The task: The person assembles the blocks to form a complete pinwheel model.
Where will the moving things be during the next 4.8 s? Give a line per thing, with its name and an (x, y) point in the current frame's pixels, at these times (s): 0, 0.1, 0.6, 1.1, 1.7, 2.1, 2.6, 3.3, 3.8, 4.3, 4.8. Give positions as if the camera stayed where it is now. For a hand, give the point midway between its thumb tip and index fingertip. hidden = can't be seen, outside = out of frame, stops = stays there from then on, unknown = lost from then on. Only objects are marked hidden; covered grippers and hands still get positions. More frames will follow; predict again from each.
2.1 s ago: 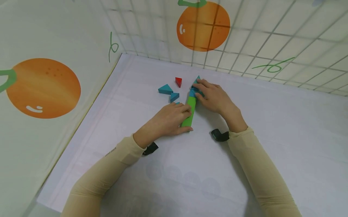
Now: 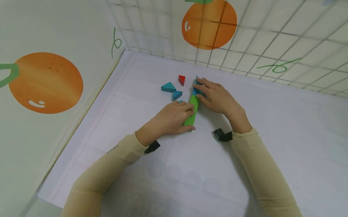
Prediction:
red triangle block: (182, 80) (182, 80) (182, 80) (182, 80) (182, 80) (182, 80) (184, 80) (189, 82) stops
left hand: (192, 121) (192, 121) (192, 121) (193, 121) (192, 115) (183, 91) (181, 85) (186, 86) stops
right hand: (194, 92) (194, 92) (194, 92) (194, 93) (195, 92) (195, 99) (189, 114) stops

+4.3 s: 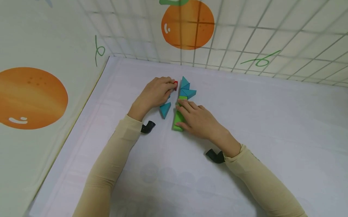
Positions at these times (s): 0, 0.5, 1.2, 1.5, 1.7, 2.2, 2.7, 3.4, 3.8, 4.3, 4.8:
left hand: (174, 88) (174, 88) (175, 89) (175, 89) (176, 89) (177, 90) (177, 90) (163, 83) (160, 89) (166, 98) (159, 98)

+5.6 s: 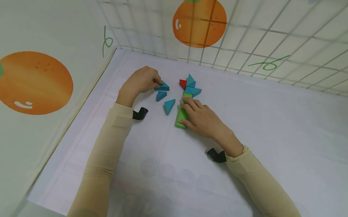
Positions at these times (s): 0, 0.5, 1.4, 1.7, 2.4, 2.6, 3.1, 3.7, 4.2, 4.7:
large blue triangle block: (163, 87) (168, 87) (177, 86) (178, 87) stops
left hand: (159, 85) (164, 86) (173, 86) (174, 86) stops

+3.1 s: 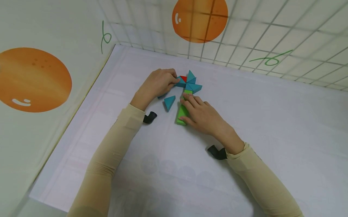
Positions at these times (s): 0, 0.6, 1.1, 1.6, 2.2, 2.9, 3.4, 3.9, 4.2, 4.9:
large blue triangle block: (169, 102) (169, 102) (169, 102) (169, 102) (170, 103) (170, 103) (172, 97) (173, 95) (175, 93) (178, 90)
left hand: (177, 83) (177, 82) (177, 84) (175, 82) (169, 100) (168, 104) (170, 98) (172, 96) (174, 94) (175, 92)

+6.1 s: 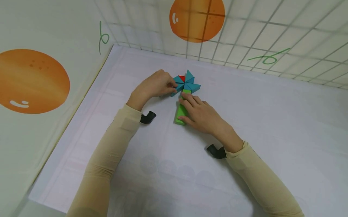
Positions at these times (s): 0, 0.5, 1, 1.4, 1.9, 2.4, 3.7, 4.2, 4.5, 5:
left hand: (176, 91) (176, 91) (176, 90) (176, 90) (176, 90) (174, 87) (159, 90) (160, 93) (168, 92) (168, 96)

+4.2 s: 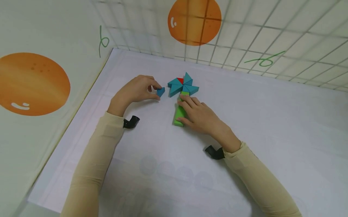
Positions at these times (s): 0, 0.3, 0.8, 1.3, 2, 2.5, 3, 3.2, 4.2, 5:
large blue triangle block: (175, 89) (175, 89) (173, 95) (170, 99) stops
small blue triangle block: (160, 92) (161, 92) (161, 92) (161, 92) (168, 90) (171, 89) (175, 88) stops
left hand: (159, 95) (167, 94) (167, 98) (165, 99) (164, 94) (168, 94) (170, 93) (170, 93) stops

